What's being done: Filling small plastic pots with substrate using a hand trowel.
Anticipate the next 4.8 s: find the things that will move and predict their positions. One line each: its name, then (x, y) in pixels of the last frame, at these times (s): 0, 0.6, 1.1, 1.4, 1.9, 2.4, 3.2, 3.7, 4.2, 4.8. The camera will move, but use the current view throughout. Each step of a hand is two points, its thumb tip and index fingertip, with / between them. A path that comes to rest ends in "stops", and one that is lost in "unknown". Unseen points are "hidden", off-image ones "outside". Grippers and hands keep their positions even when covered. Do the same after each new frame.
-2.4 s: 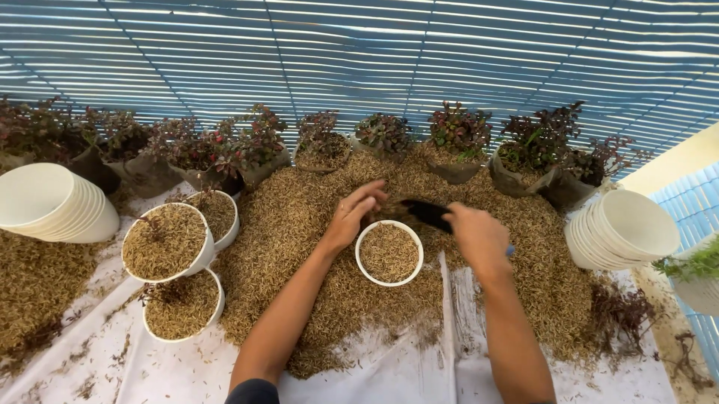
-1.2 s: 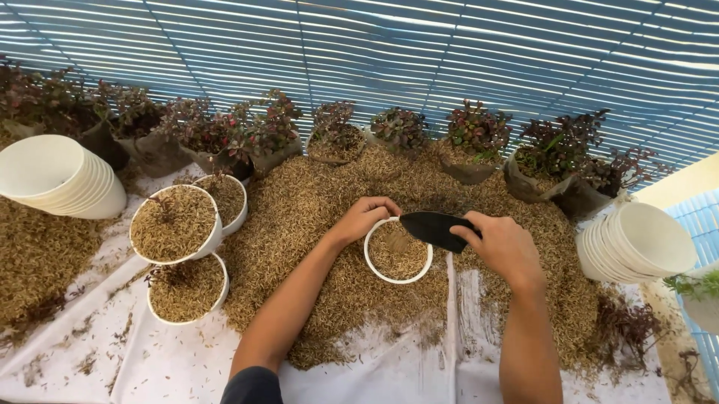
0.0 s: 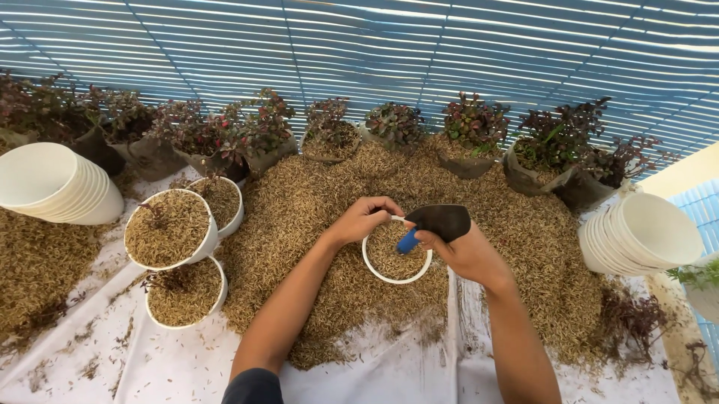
black hand trowel with blue handle: (429, 228) (423, 231) (426, 229) (429, 230) (424, 237) (466, 230) (457, 206) (452, 202) stops
left hand: (389, 218)/(403, 216) (390, 218)/(404, 216) (390, 219)/(403, 218) (393, 218)/(407, 216) (391, 219)/(405, 216) (381, 224)/(401, 216) (384, 222)/(403, 214) (385, 222)/(401, 217) (396, 211)/(408, 214) (414, 218)/(423, 208)
right hand: (414, 224)/(406, 222) (413, 233)/(404, 230) (407, 232)/(396, 227) (416, 232)/(406, 226) (415, 239)/(400, 227) (454, 228)/(438, 215) (452, 220)/(456, 194) (628, 309)/(622, 310) (594, 322)/(604, 322) (557, 274)/(552, 270)

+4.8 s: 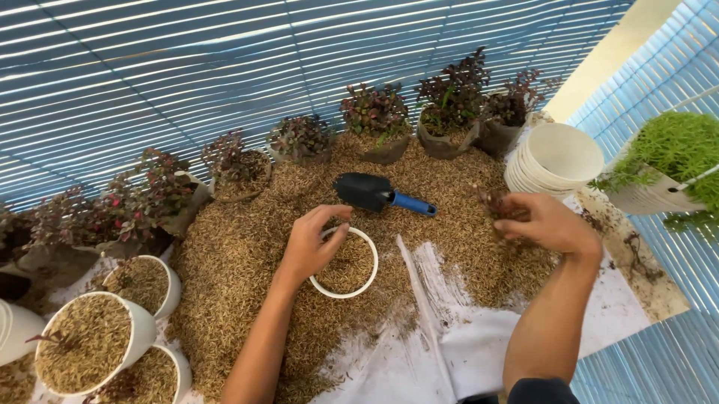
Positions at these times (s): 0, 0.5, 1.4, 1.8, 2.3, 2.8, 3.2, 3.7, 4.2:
small purple-leaved seedling: (492, 202) (348, 209) (322, 216) (312, 234) (313, 230) (324, 228) (329, 237) (329, 237) (334, 241)
small purple-leaved seedling: (497, 204) (358, 201) (365, 200) (446, 209) (393, 244) (506, 226) (545, 235) hidden hidden
left hand: (347, 224)/(352, 211) (356, 234)/(350, 225) (336, 245)/(337, 247) (340, 244)/(341, 242) (335, 240)/(332, 250) (336, 242)/(337, 244) (340, 257)/(334, 259) (341, 256)/(338, 249) (344, 260)/(342, 253)
right hand: (494, 227)/(490, 223) (352, 224)/(345, 210) (359, 223)/(355, 205) (460, 215)/(453, 210) (392, 264)/(388, 252) (498, 227)/(496, 223) (535, 231)/(531, 220) (437, 199)/(440, 189) (395, 211)/(393, 188)

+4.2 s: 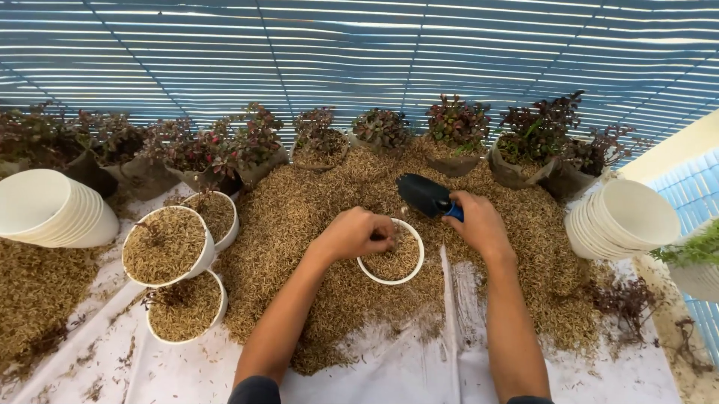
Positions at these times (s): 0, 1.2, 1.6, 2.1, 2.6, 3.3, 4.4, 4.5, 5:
black hand trowel with blue handle: (442, 203) (442, 218) (446, 250) (454, 238) (470, 205) (466, 203) (531, 191) (516, 200) (499, 220)
small purple-leaved seedling: (388, 230) (384, 229) (377, 231) (374, 230) (371, 238) (374, 236) (372, 232) stops
left hand: (392, 250)/(391, 243) (386, 247)/(386, 241) (385, 244)/(387, 235) (385, 246)/(387, 235) (380, 249)/(374, 242) (378, 247)/(377, 245) (382, 249)/(382, 239) stops
right hand: (449, 221)/(452, 200) (426, 220)/(418, 217) (422, 254)/(409, 252) (422, 250)/(409, 244) (422, 211)/(414, 199) (425, 215)/(418, 207) (483, 199)/(472, 209) (486, 202)/(489, 204) (478, 218)/(491, 220)

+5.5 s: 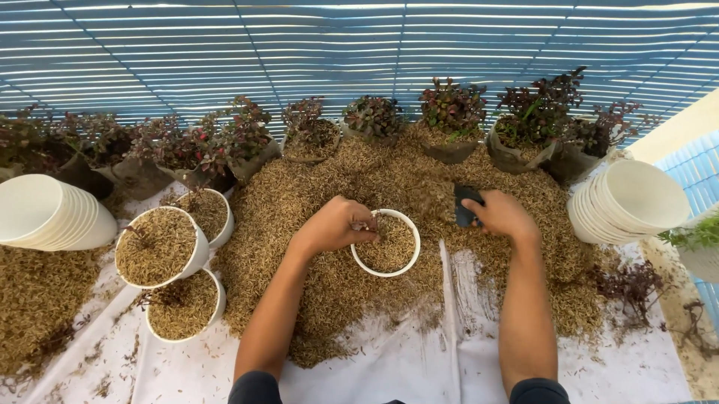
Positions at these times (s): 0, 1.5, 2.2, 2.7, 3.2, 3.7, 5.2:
black hand trowel with blue handle: (471, 208) (441, 220) (456, 249) (436, 221) (455, 225) (488, 221) (424, 260)
right hand: (467, 203)/(476, 208) (437, 212)/(449, 224) (462, 245)/(445, 249) (438, 220)/(424, 222) (463, 223)/(446, 223) (487, 220)/(492, 226) (422, 252)/(443, 265)

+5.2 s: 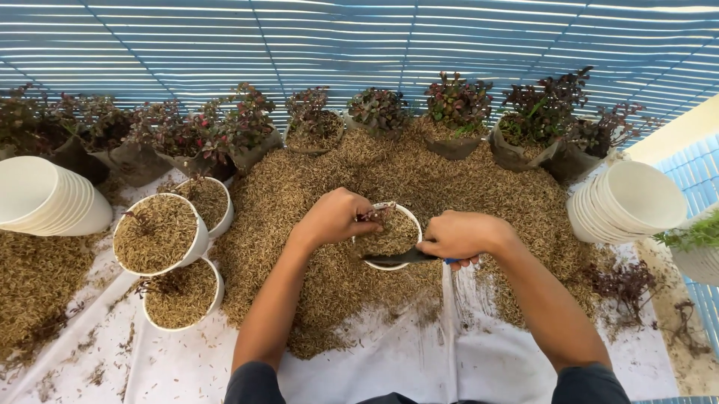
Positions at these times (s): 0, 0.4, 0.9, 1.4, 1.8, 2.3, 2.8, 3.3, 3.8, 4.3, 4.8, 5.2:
black hand trowel with blue handle: (425, 256) (444, 248) (445, 242) (447, 243) (479, 184) (456, 191) (496, 208) (460, 194) (464, 198) (439, 208) (495, 157) (444, 175)
small purple-leaved seedling: (371, 214) (367, 216) (368, 216) (368, 218) (367, 216) (368, 214) (380, 209) (392, 205) (384, 210) (382, 213) (402, 225) (402, 225)
left hand: (374, 227)/(368, 226) (375, 229)/(369, 226) (374, 231)/(368, 226) (374, 233)/(373, 228) (370, 233)/(380, 221) (359, 231)/(362, 217) (365, 217)/(373, 207) (375, 211)/(393, 197) (391, 230)/(391, 219) (390, 226)/(389, 215) (363, 210)/(371, 203) (359, 226)/(364, 216)
right hand: (423, 248)/(444, 262) (439, 233)/(437, 235) (449, 241)/(464, 249) (449, 240)/(466, 250) (448, 191)/(443, 194) (429, 198)/(434, 208) (493, 206)/(509, 197) (456, 189)/(465, 189) (462, 193)/(467, 204) (431, 204)/(444, 210) (493, 161)/(477, 172) (433, 182)/(426, 183)

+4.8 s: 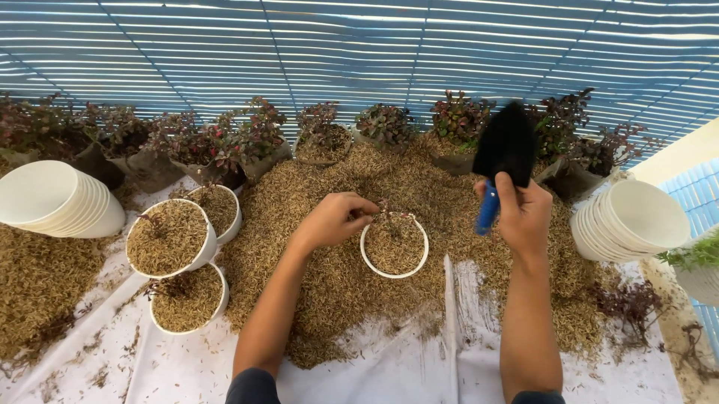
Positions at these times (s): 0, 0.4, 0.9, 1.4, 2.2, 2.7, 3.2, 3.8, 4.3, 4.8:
black hand trowel with blue handle: (499, 171) (449, 187) (453, 183) (441, 187) (443, 188) (443, 187) (440, 191) (430, 193) stops
left hand: (369, 219)/(377, 213) (365, 235)/(370, 225) (367, 229)/(372, 218) (364, 234)/(373, 220) (362, 235)/(374, 217) (370, 226)/(377, 190) (372, 225)/(376, 194) (371, 231)/(382, 201) (372, 224)/(381, 199) (369, 227)/(373, 215)
right hand: (497, 174)/(481, 185) (438, 193)/(431, 194) (440, 189)/(433, 187) (433, 197)/(427, 193) (439, 199)/(433, 190) (440, 195)/(433, 190) (437, 198)/(432, 201) (429, 202)/(424, 203) (431, 201)/(425, 201) (435, 200)/(429, 199)

